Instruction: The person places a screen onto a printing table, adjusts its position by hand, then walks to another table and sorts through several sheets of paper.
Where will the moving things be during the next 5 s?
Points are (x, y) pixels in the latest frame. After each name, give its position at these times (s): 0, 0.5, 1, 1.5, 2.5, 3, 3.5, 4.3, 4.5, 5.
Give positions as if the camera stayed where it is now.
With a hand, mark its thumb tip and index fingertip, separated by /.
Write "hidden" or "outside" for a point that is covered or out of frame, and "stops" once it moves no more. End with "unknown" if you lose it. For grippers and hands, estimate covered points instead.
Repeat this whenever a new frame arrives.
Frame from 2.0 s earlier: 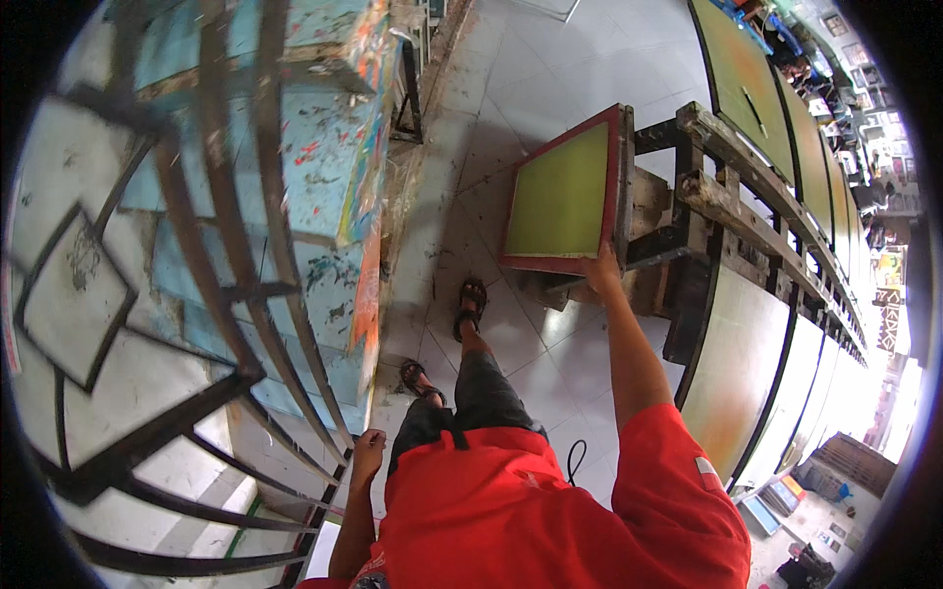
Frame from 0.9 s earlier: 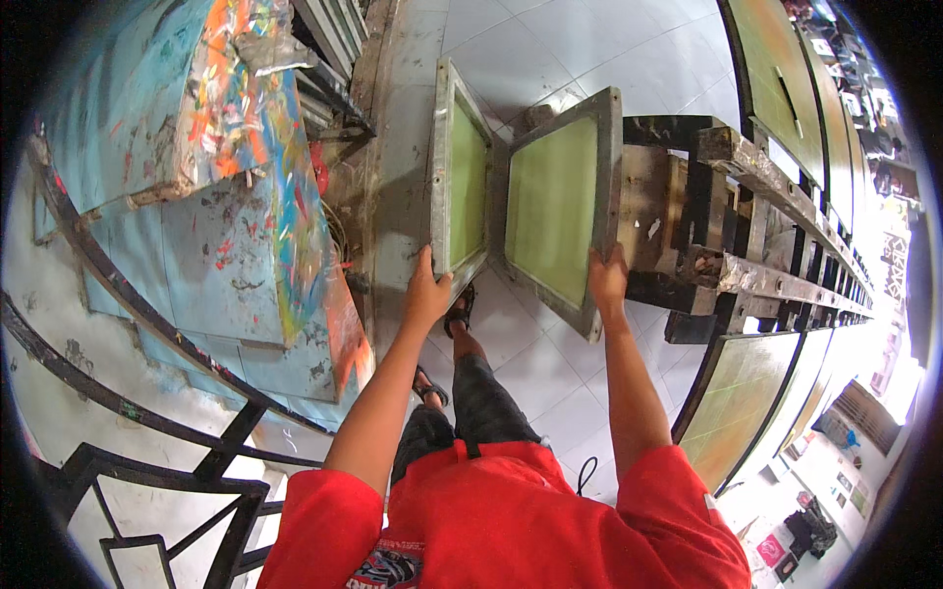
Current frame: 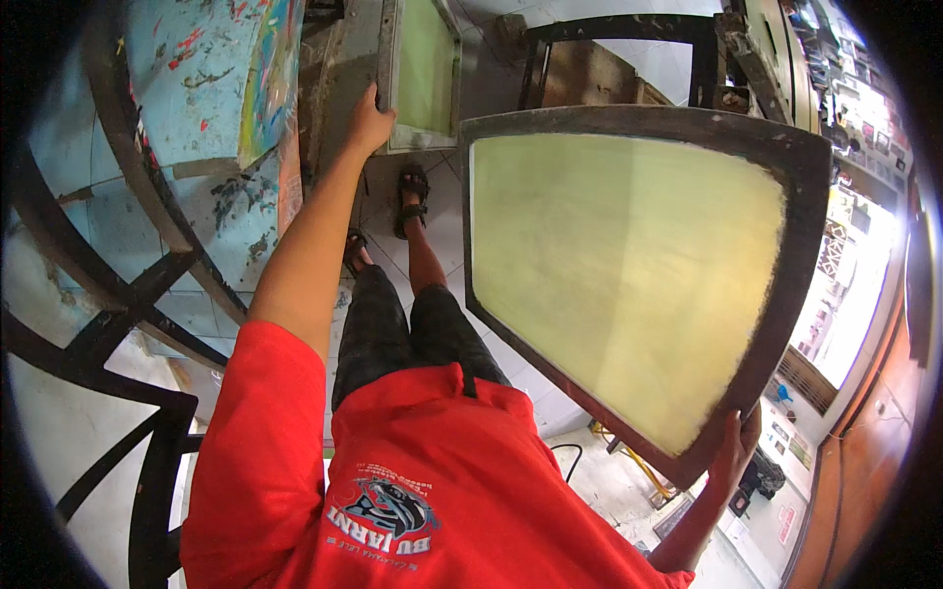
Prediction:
red-framed green printing screen: (421, 62) (426, 63) (451, 55) (460, 67) (523, 84) (515, 70) (515, 70) hidden hidden hidden
dark-framed pale green printing screen: (626, 272) (630, 253) (570, 123) (559, 74) (660, 75) (650, 165) hidden hidden hidden hidden
left hand: (394, 108)/(371, 83) (408, 114)/(384, 86) (459, 133)/(433, 102) (503, 145)/(475, 111) (566, 178)/(560, 152) (386, 283)/(377, 270) (452, 388)/(441, 377) (677, 410)/(701, 399) (693, 379)/(721, 369) (694, 372)/(717, 353)
right hand: (734, 409)/(744, 383) (721, 390)/(733, 365) (619, 198)/(629, 201) (580, 121)/(592, 123) (590, 163)/(608, 151) (479, 396)/(482, 359) (516, 442)/(508, 434) (593, 458)/(592, 451) (638, 444)/(638, 438) (715, 377)/(725, 370)

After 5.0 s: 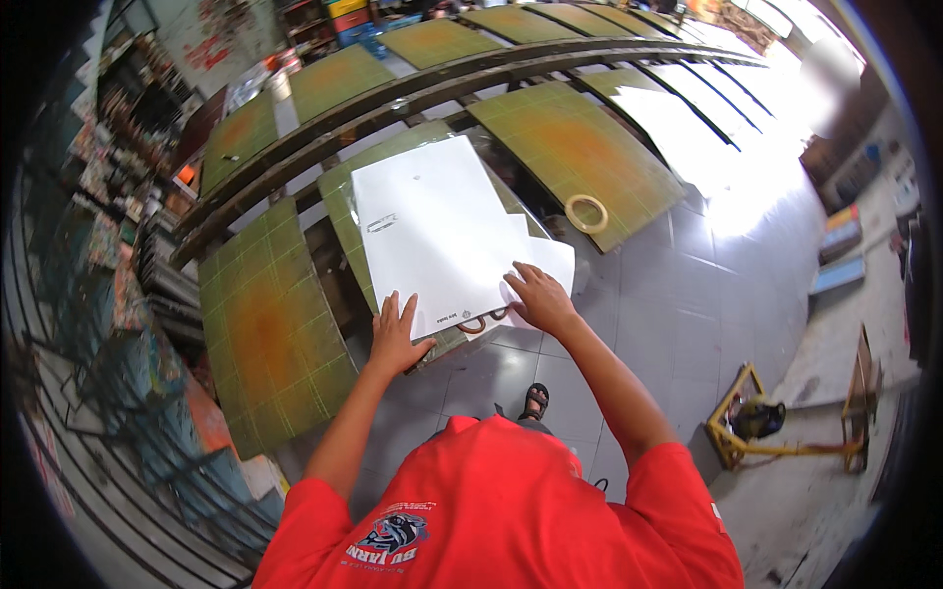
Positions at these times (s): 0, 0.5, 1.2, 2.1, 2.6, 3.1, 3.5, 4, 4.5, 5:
white sheet with small logo: (433, 236) (433, 236) (432, 231) (556, 184) (629, 82) (649, 117) (679, 118) stops
white sheet with large outline drawing: hidden (681, 138) (681, 138) (681, 138) (681, 138) (681, 138) (681, 138) (679, 148) (693, 138) (688, 99)
left hand: (432, 343)/(413, 296) (414, 323)/(398, 303) (427, 339)/(394, 311) (501, 278)/(497, 236) (577, 123)/(581, 81) (607, 219)/(606, 192) (586, 230)/(585, 210) (666, 213)/(651, 180) (696, 203)/(694, 181) (672, 144)/(668, 141)
right hand: (515, 305)/(510, 280) (504, 271)/(497, 269) (515, 291)/(534, 271) (624, 198)/(624, 170) (652, 86)/(645, 70) (673, 166)/(666, 154) (706, 165)/(713, 158) (725, 178)/(727, 180) (732, 148)/(731, 153) (720, 59)/(711, 61)

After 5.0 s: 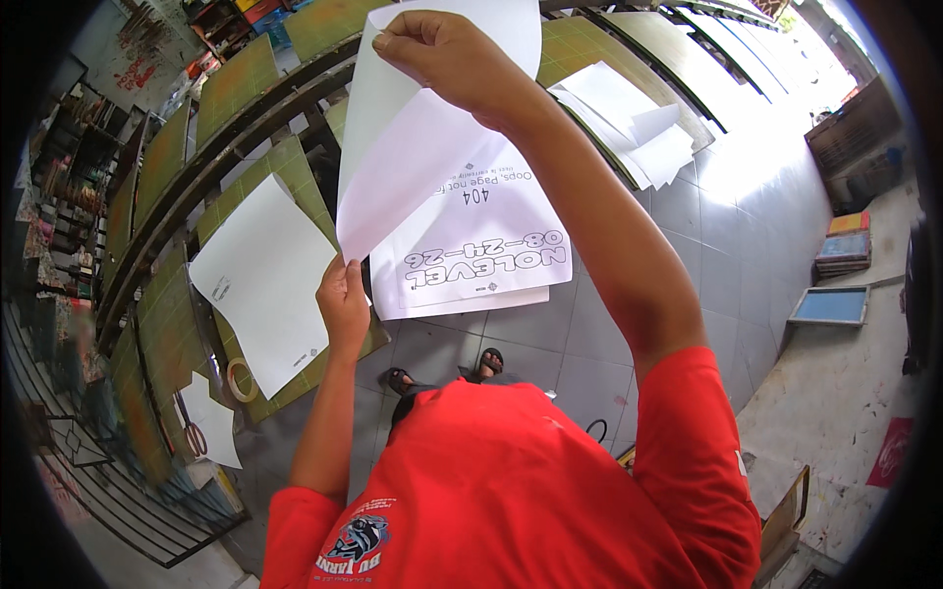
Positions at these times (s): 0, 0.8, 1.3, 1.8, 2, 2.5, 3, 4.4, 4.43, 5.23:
white sheet with large outline drawing: (420, 140) (447, 201) (404, 106) (403, 36) (419, 167) (390, 242) (390, 247) (289, 371) (292, 366) (326, 361)
white sheet with 404 and NOLEVEL lettering: (479, 221) (552, 231) (465, 120) (459, 61) (555, 200) (525, 181) (527, 174) (482, 208) (486, 204) (491, 198)
left hand: (355, 266)/(359, 252) (415, 294)/(431, 253) (328, 112)/(342, 102) (284, 82)/(294, 49) (316, 286)/(332, 217) (400, 338)/(409, 300) (411, 339)/(411, 302) (217, 440)/(202, 430) (221, 441)/(207, 432) (283, 448)/(267, 443)
right hand: (380, 49)/(383, 59) (575, 256)/(575, 256) (507, 87)/(499, 90) (556, 34)/(527, 28) (583, 228)/(564, 208) (574, 271)/(575, 263) (568, 269)/(586, 253) (561, 288)/(561, 279) (561, 288)/(561, 279) (563, 285)/(569, 273)

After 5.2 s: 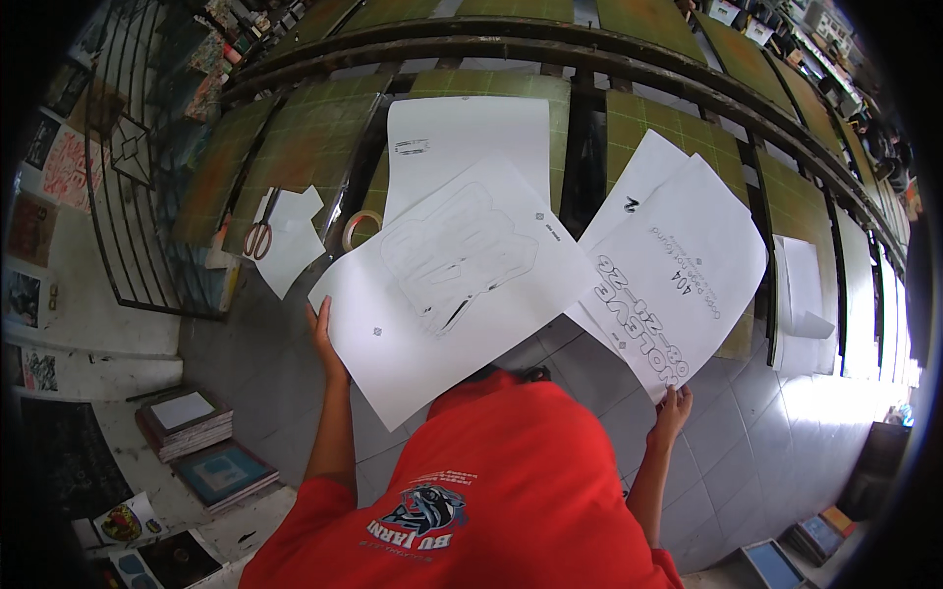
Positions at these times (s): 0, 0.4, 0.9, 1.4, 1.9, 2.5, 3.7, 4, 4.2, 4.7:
left hand: (344, 318)/(331, 300) (322, 342)/(345, 320) (342, 329)/(354, 324) (343, 329)/(351, 320) (335, 326)/(348, 318) stops

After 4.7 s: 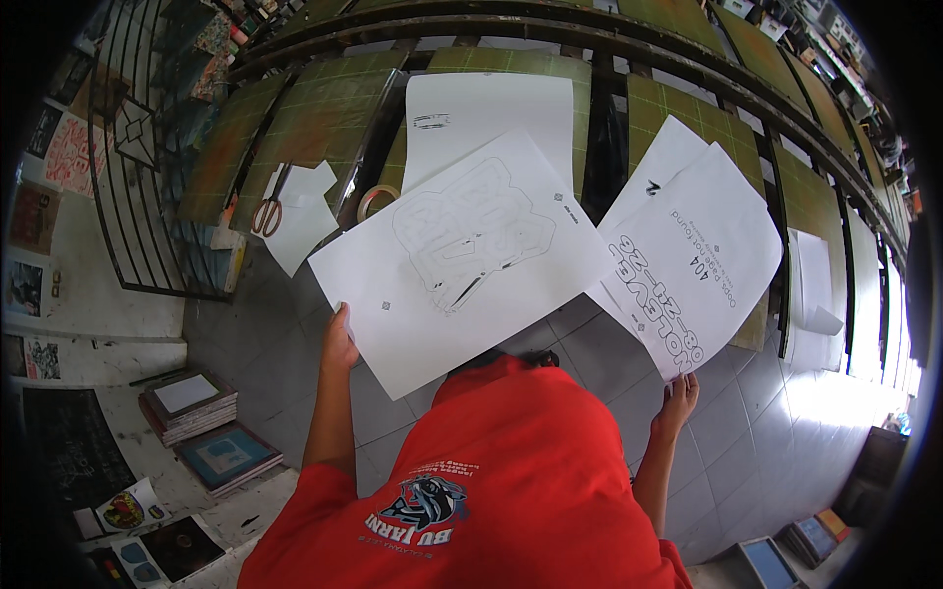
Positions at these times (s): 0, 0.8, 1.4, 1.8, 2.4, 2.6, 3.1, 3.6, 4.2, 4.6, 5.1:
white sheet with small logo: (489, 115) (489, 115) (489, 115) (489, 115) (489, 115) (489, 115) (501, 168) (377, 64) (365, 118) (348, 174) (337, 169)
white sheet with large outline drawing: (458, 258) (457, 258) (458, 258) (464, 246) (468, 222) (442, 226) (292, 149) (331, 162) (286, 170) (313, 269) (374, 72)
white sheet with 404 and NOLEVEL lettering: (693, 262) (693, 262) (695, 261) (695, 262) (708, 246) stops
left hand: (344, 302)/(357, 297) (351, 307)/(353, 297) (351, 309)/(353, 297) (350, 264)/(353, 252) (374, 214)/(372, 200) (353, 223)/(351, 206) (223, 224)/(223, 215) (272, 216)/(272, 213) (272, 189)/(262, 176) (300, 180)/(302, 169) (295, 179)/(300, 174)
right hand: (682, 377)/(688, 370) (681, 377)/(687, 370) (681, 376)/(688, 370) (670, 379)/(686, 382) (584, 297)/(612, 282) (582, 144)/(603, 138) (571, 94)/(574, 97) (467, 12)/(461, 1) (453, 56)/(455, 61) (428, 146)/(437, 144) (407, 158)/(418, 155)

